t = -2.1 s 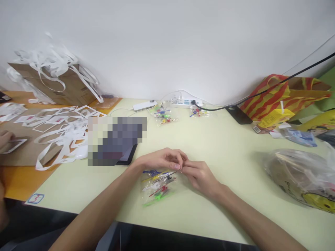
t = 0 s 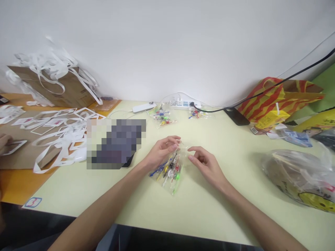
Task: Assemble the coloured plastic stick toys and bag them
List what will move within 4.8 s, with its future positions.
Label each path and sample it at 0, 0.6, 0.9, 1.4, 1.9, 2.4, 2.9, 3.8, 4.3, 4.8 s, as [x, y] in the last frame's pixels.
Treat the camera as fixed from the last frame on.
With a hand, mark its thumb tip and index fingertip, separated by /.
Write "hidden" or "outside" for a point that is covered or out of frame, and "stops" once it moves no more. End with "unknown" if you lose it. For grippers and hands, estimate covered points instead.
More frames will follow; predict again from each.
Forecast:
clear bag of stick toys: [171, 169] [174, 169] [178, 167] [181, 161] [179, 160] [180, 165] stops
left hand: [178, 146]/[178, 148] [178, 146]/[178, 135] [179, 145]/[178, 142] [178, 144]/[176, 146] [176, 142]/[175, 144] [178, 143]/[176, 145] [175, 141]/[173, 143] [172, 143]/[176, 145] [178, 146]/[173, 140] [179, 146]/[181, 143]
right hand: [190, 157]/[187, 151] [190, 158]/[190, 161] [194, 156]/[194, 157] [199, 150]/[206, 142] [198, 148]/[198, 147] [196, 149]/[196, 152] [200, 146]/[199, 150] [202, 150]/[195, 150] [198, 149]/[200, 145] [198, 152]/[199, 148]

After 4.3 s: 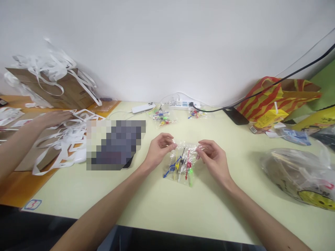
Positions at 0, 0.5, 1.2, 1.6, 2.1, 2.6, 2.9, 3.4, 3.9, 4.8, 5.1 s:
clear bag of stick toys: [181, 164] [183, 163] [185, 163] [183, 157] [194, 140] [187, 135] [178, 128] [169, 126] [161, 126] stops
clear plastic toy bag: [196, 113] [196, 113] [196, 113] [196, 113] [196, 113] [196, 113] [196, 113] [196, 114] [192, 143] [189, 162] [183, 163]
left hand: [177, 146]/[173, 140] [179, 146]/[181, 143] [182, 150]/[179, 153] [178, 145]/[180, 148] [185, 158]/[185, 141] [173, 144]/[181, 141] [169, 138]/[178, 133] [167, 138]/[172, 133] [177, 146]/[180, 135] [188, 173]/[192, 152] [182, 175]/[187, 144]
right hand: [198, 149]/[199, 145] [197, 151]/[199, 148] [193, 153]/[193, 153] [195, 151]/[195, 155] [202, 145]/[201, 149] [202, 145]/[202, 142] [202, 136]/[201, 130] [199, 125]/[199, 120] [206, 156]/[200, 151] [207, 155]/[205, 152] [185, 175]/[183, 159]

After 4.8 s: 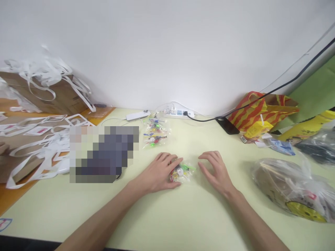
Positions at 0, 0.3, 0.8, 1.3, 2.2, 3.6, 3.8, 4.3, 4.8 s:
clear bag of stick toys: [156, 139] [156, 139] [156, 139] [156, 139] [156, 139] [156, 139] [149, 133] [156, 124] [154, 129]
clear plastic toy bag: [183, 173] [176, 174] [179, 165] [177, 165] [175, 165] [160, 141] [163, 142] [167, 132] [166, 141]
blue plastic arrow stick: hidden hidden hidden [169, 166] [177, 164] [170, 154] [171, 163] [172, 169] [174, 170]
red plastic arrow stick: hidden hidden hidden [178, 159] [184, 165] hidden hidden hidden [196, 178]
black plastic arrow stick toy: hidden hidden hidden hidden [192, 160] hidden hidden hidden [192, 169]
green plastic arrow stick toy: hidden hidden hidden hidden [195, 160] hidden [198, 165] [201, 164] [194, 167]
yellow plastic arrow stick toy: hidden hidden hidden hidden [187, 170] hidden hidden hidden [202, 181]
left hand: [181, 185]/[185, 162] [175, 187]/[180, 154] [171, 172]/[180, 152] [171, 170]/[174, 145] [172, 167]/[171, 149] [157, 146]/[155, 142] [156, 143]/[157, 141] [159, 135]/[159, 133] [167, 151]/[176, 139]
right hand: [200, 165]/[199, 162] [178, 187]/[177, 169] [186, 175]/[186, 159] [203, 157]/[198, 153] [200, 159]/[195, 156] [170, 174]/[168, 160] [174, 182]/[170, 171] [176, 182]/[176, 181] [194, 162]/[190, 160]

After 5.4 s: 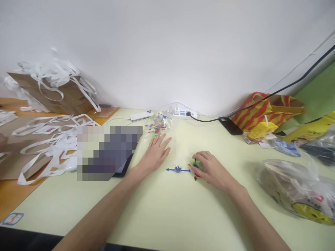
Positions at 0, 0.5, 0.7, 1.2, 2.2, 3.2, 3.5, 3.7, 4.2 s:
blue plastic arrow stick: [178, 169] [180, 169] [181, 167] [183, 161] [187, 167] [188, 171] [188, 170] [192, 166] [194, 164]
red plastic arrow stick: [192, 168] [200, 166] [204, 165] [217, 161] stops
black plastic arrow stick toy: [195, 170] [202, 168] [202, 165] [215, 157] stops
green plastic arrow stick toy: [198, 164] [206, 160] [210, 158] [221, 153] stops
left hand: [169, 149]/[172, 140] [182, 175]/[182, 169] [182, 171]/[184, 167] [183, 167]/[183, 161] [184, 169]/[188, 167] [184, 173]/[188, 174] [184, 173]/[188, 175] [183, 170]/[185, 171] [182, 165]/[186, 163]
right hand: [193, 167]/[192, 161] [193, 168]/[190, 161] [202, 162]/[198, 162] [193, 162]/[189, 161] [188, 171]/[185, 163] [191, 178]/[189, 168] [191, 178]/[188, 169] [196, 175]/[192, 169] [192, 167]/[190, 166]

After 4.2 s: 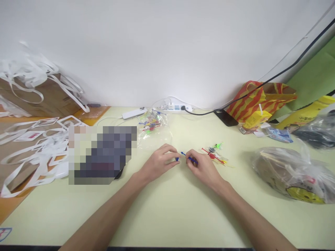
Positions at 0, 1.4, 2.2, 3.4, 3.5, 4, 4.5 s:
blue plastic arrow stick: [191, 159] [178, 166] stops
red plastic arrow stick: [212, 156] hidden [212, 156] [190, 157] [189, 156] [182, 156] [181, 157]
left hand: [179, 162]/[182, 159] [179, 163]/[182, 157] [181, 168]/[183, 166] [186, 168]/[191, 160] [186, 166]/[188, 160] [182, 162]/[185, 156] [181, 162]/[184, 157]
right hand: [189, 162]/[187, 162] [199, 151]/[196, 152] [215, 150]/[214, 153] [195, 159]/[194, 162] [193, 161]/[191, 162] [188, 165]/[184, 164] [182, 165]/[181, 165]

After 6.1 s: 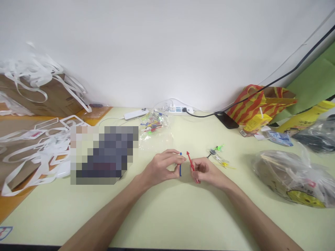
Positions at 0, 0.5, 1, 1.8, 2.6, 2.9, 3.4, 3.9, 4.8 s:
red plastic arrow stick: [193, 167] [197, 159] [193, 162] stops
black plastic arrow stick toy: [212, 152] [212, 152] [212, 152] [213, 152] [212, 150] [215, 146] [220, 139] [204, 149] [193, 169]
left hand: [178, 165]/[185, 167] [187, 165]/[191, 160] [188, 168]/[193, 158] [185, 163]/[189, 155] [183, 162]/[188, 155] [184, 162]/[189, 159] [190, 177]/[178, 181] [191, 172]/[201, 159] [188, 172]/[197, 162]
right hand: [191, 178]/[196, 178] [198, 166]/[201, 170] [194, 169]/[197, 176] [211, 153]/[211, 152] [211, 151]/[210, 147] [214, 149]/[214, 143] [219, 141]/[220, 135] [207, 151]/[205, 144] [195, 167]/[190, 165]

